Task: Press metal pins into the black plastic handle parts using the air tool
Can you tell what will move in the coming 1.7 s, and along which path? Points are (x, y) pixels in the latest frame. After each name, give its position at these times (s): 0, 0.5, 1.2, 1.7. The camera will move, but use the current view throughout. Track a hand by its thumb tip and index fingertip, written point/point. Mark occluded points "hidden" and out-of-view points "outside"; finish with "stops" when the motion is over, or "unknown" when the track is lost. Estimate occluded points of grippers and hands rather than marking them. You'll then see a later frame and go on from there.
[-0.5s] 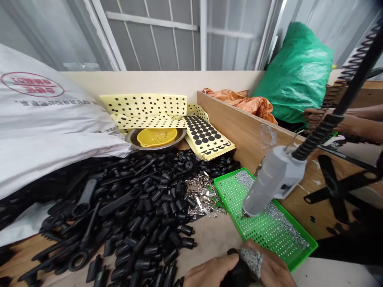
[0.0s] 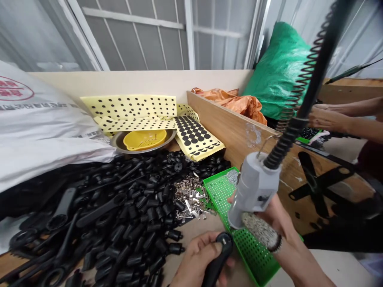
gray air tool: (254, 188) (271, 188) (273, 198) (327, 210)
black plastic handle part: (216, 262) (219, 251) stops
left hand: (225, 239)/(228, 242) (227, 231)/(227, 235) stops
right hand: (247, 194)/(239, 189) (240, 198)/(243, 203) (236, 206)/(241, 210) (286, 221)/(259, 218)

